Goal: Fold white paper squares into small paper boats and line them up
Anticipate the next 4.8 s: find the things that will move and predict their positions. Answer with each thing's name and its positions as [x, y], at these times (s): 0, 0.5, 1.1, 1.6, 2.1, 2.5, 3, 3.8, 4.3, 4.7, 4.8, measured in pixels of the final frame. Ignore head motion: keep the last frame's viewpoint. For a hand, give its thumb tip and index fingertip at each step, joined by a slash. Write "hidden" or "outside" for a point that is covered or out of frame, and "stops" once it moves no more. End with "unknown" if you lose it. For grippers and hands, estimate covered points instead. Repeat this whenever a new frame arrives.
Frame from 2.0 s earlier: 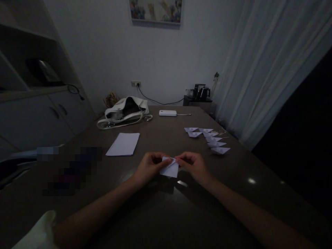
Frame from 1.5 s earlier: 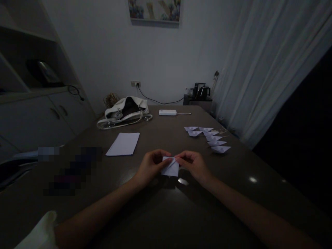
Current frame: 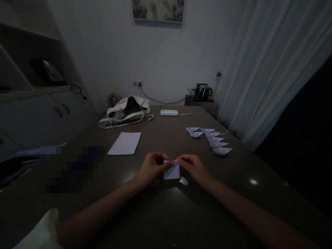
white folded paper boat: [172, 170] [171, 168] [173, 169] [173, 167] [174, 165] [177, 162] [177, 161] [174, 159] [175, 151] stops
left hand: [175, 163]/[172, 161] [174, 162]/[171, 160] [175, 161]/[170, 160] [175, 160]/[171, 160] [174, 159]/[170, 158] [173, 156]/[172, 156] [172, 159]/[173, 157] [174, 160]/[174, 159] [171, 159]/[170, 153] [171, 157]/[168, 158] [171, 156]/[168, 158]
right hand: [175, 160]/[175, 165] [172, 163]/[174, 168] [171, 166]/[170, 168] [169, 168]/[170, 172] [167, 173]/[169, 175] [171, 171]/[173, 172] [177, 157]/[176, 157] [178, 161]/[176, 159] [181, 157]/[180, 154] stops

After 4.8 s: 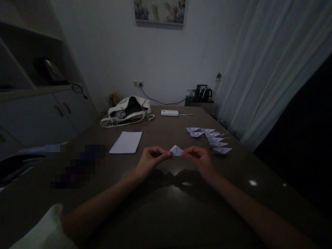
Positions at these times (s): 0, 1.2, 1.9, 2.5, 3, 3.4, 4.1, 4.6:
white folded paper boat: [176, 151] [173, 155] [173, 157] [174, 154] [174, 161] [174, 159] [173, 163] [175, 160]
left hand: [172, 154]/[169, 157] [175, 157]/[173, 156] [176, 157]/[173, 157] [170, 155]/[167, 165] [175, 159]/[170, 166] [177, 161]/[173, 168] [177, 164]/[175, 167] [175, 157]/[175, 161]
right hand: [182, 153]/[182, 154] [179, 153]/[179, 157] [178, 155]/[179, 162] [179, 154]/[179, 162] [178, 156]/[179, 165] [175, 159]/[178, 166] [177, 158]/[181, 166] [178, 159]/[179, 162]

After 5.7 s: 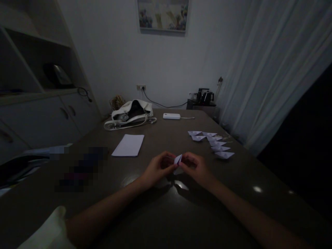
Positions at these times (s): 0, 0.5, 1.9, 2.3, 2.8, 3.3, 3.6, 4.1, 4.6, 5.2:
white folded paper boat: [178, 160] [176, 164] [175, 164] [176, 172] [181, 173] [181, 171] [178, 163] [176, 171] [176, 173] [178, 170]
left hand: [179, 166]/[177, 160] [177, 162]/[179, 159] [176, 159]/[173, 162] [179, 164]/[175, 169] [180, 166]/[180, 177] [180, 167]/[177, 181] [177, 163]/[173, 177] [179, 165]/[172, 178] [177, 165]/[170, 179] [176, 171]/[173, 176]
right hand: [179, 163]/[179, 162] [180, 162]/[176, 159] [175, 170]/[179, 176] [176, 167]/[176, 181] [179, 165]/[180, 183] [181, 161]/[185, 180] [178, 164]/[179, 182] [175, 175]/[183, 193] [174, 177]/[177, 191] [179, 166]/[179, 166]

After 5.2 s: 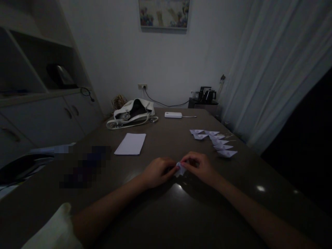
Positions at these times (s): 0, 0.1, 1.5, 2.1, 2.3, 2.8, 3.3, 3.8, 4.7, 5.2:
white folded paper boat: [180, 169] [180, 169] [177, 153] [178, 158] [175, 162] [178, 162] [177, 162] [178, 164] [179, 161] [181, 160]
left hand: [179, 169]/[175, 174] [179, 168]/[177, 171] [169, 149]/[165, 151] [173, 153]/[169, 154] [180, 167]/[176, 158] [177, 161]/[178, 160] [176, 159]/[177, 159] [180, 164]/[175, 171] stops
right hand: [181, 164]/[181, 164] [180, 165]/[180, 165] [187, 152]/[188, 153] [186, 153]/[188, 155] [184, 157]/[185, 159] [185, 156]/[186, 158] [179, 162]/[180, 166] [179, 164]/[182, 167] [180, 164]/[179, 168] [180, 163]/[181, 170]

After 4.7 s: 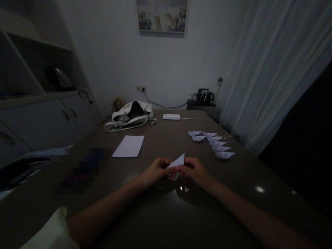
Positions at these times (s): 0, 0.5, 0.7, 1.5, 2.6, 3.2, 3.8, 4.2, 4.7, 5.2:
left hand: [180, 169]/[176, 173] [179, 166]/[174, 173] [179, 169]/[175, 175] [177, 163]/[172, 175] [177, 162]/[176, 172] [180, 169]/[181, 173] [179, 170]/[183, 174] [179, 169]/[182, 174] [178, 167]/[181, 175] [175, 164]/[178, 161]
right hand: [177, 166]/[177, 170] [178, 165]/[179, 172] [177, 166]/[178, 174] [185, 153]/[184, 167] [176, 169]/[176, 166] [177, 166]/[177, 164] [177, 166]/[177, 165] [177, 166]/[177, 166] [177, 166]/[177, 166] [177, 164]/[180, 165]

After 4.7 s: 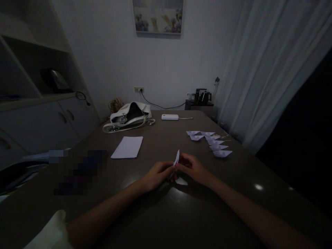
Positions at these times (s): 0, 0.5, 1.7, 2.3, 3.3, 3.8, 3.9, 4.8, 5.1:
white folded paper boat: [176, 163] [178, 164] [177, 167] [177, 170] [177, 172] [177, 172] [177, 172] [178, 163] [179, 166]
left hand: [177, 166]/[180, 174] [174, 164]/[177, 160] [172, 167]/[176, 164] [178, 176]/[179, 165] [176, 175]/[179, 173] [175, 173]/[178, 172] [174, 173]/[178, 172] [180, 172]/[176, 168] [173, 166]/[181, 163]
right hand: [176, 165]/[176, 165] [176, 163]/[179, 164] [176, 168]/[174, 166] [175, 174]/[174, 171] [176, 177]/[175, 173] [176, 176]/[175, 173] [176, 175]/[175, 173] [178, 168]/[178, 167] [177, 168]/[177, 165]

